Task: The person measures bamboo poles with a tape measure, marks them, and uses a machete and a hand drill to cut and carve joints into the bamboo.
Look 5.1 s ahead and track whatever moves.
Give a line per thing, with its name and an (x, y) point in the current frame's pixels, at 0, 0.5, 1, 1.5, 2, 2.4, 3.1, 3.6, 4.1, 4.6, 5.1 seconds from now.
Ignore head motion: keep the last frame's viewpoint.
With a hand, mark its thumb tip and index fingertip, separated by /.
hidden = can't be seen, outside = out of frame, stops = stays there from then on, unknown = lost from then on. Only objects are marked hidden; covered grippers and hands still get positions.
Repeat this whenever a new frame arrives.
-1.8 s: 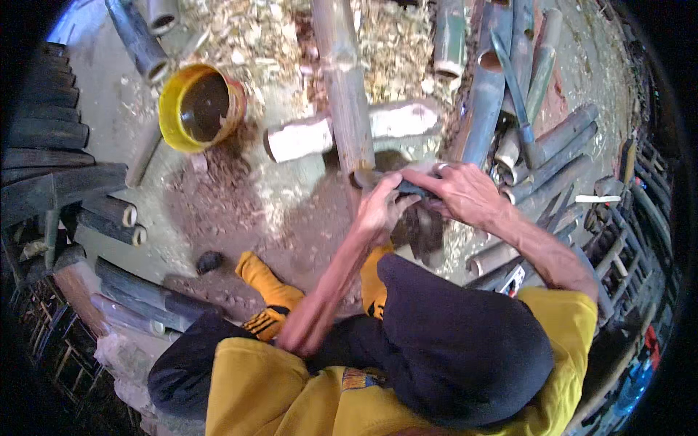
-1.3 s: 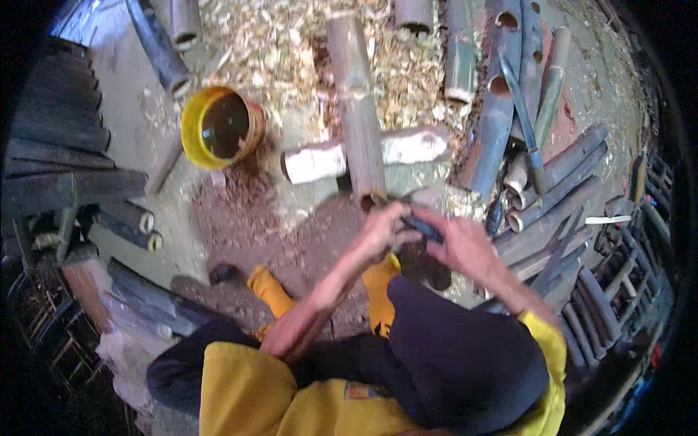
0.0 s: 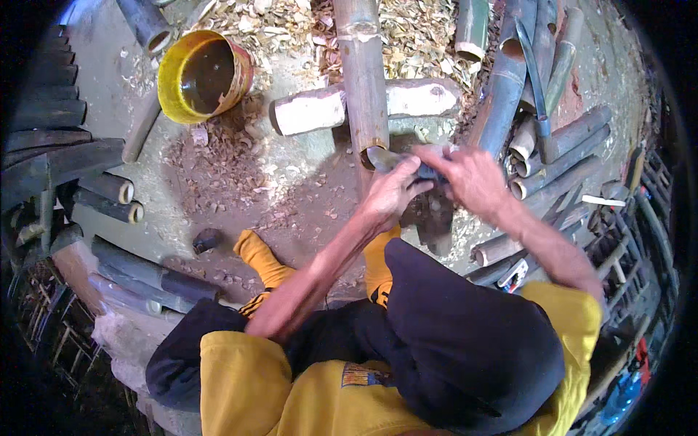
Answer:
curved carving knife with dark wrapped handle: (414, 167) (422, 183) (291, 160) (299, 198) (361, 246) (290, 181) (300, 146) (348, 247) (291, 192) (294, 152) (343, 242)
left hand: (413, 156)/(421, 152) (438, 226)/(436, 198) (262, 165)/(273, 140) (281, 226)/(283, 200) (366, 262)/(353, 245) (273, 196)/(274, 174) (273, 149)/(274, 135) (350, 265)/(341, 244) (277, 214)/(273, 188) (268, 167)/(275, 148) (350, 251)/(338, 238)
right hand: (441, 176)/(419, 146) (425, 207)/(420, 187) (300, 187)/(296, 144) (319, 206)/(300, 190) (367, 237)/(365, 235) (317, 182)/(296, 167) (320, 166)/(306, 132) (360, 233)/(353, 228) (321, 194)/(300, 180) (316, 171)/(307, 146) (352, 228)/(344, 226)

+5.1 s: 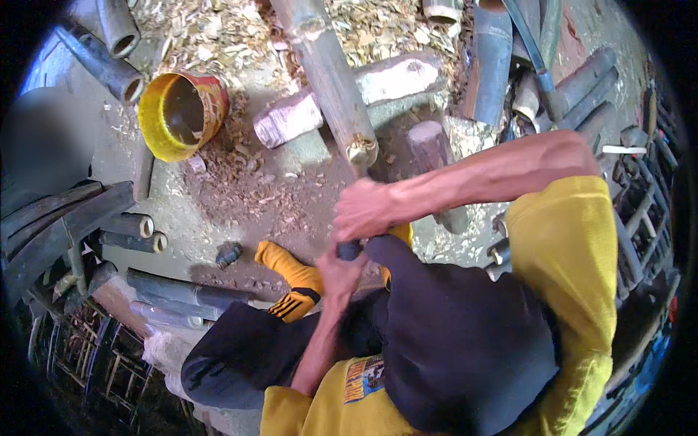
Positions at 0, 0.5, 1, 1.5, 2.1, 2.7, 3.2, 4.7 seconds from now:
curved carving knife with dark wrapped handle: (350, 240) (300, 137) (330, 219) (186, 119) (421, 170) (419, 181) (403, 145) (369, 230)
left hand: (359, 247)/(347, 235) (262, 147)/(263, 127) (342, 250)/(329, 244) (345, 228)/(308, 200) (405, 167)/(421, 150) (406, 178)/(407, 181) (397, 138)/(407, 129) (384, 246)/(366, 233)
right hand: (355, 226)/(348, 225) (315, 155)/(302, 129) (337, 231)/(339, 140) (214, 122)/(190, 109) (462, 170)/(438, 149) (427, 200)/(415, 178) (434, 145)/(417, 126) (375, 226)/(367, 224)

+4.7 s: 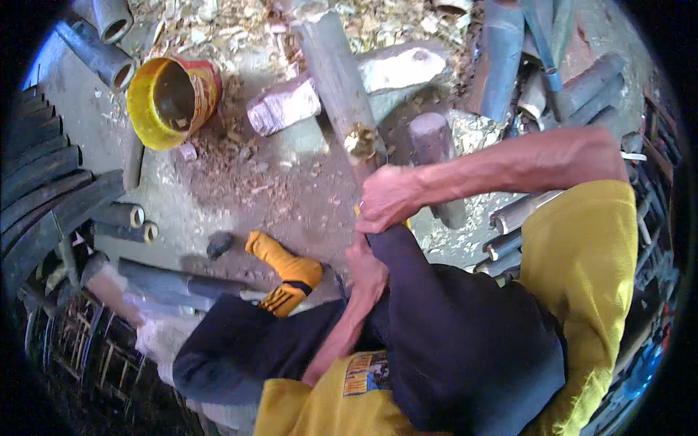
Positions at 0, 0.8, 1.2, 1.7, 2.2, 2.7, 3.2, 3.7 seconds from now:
curved carving knife with dark wrapped handle: (368, 223) (283, 162) (294, 193) outside stops
short grey-brown bamboo tube: (133, 159) (133, 159) (133, 159) (133, 159) (144, 138) (144, 184) (357, 162) (406, 187)
left hand: (382, 241)/(365, 227) (265, 176)/(267, 153) (290, 216)/(288, 201) (272, 170)/(254, 151) (159, 149)/(139, 138) (136, 172)/(150, 136) (377, 195)/(346, 127) (407, 205)/(397, 156)
right hand: (375, 220)/(367, 218) (307, 159)/(290, 140) (329, 193)/(299, 160) (374, 40)/(388, 8) (452, 92)/(449, 66) (328, 181)/(320, 146) (380, 156)/(376, 121) (395, 142)/(388, 113)

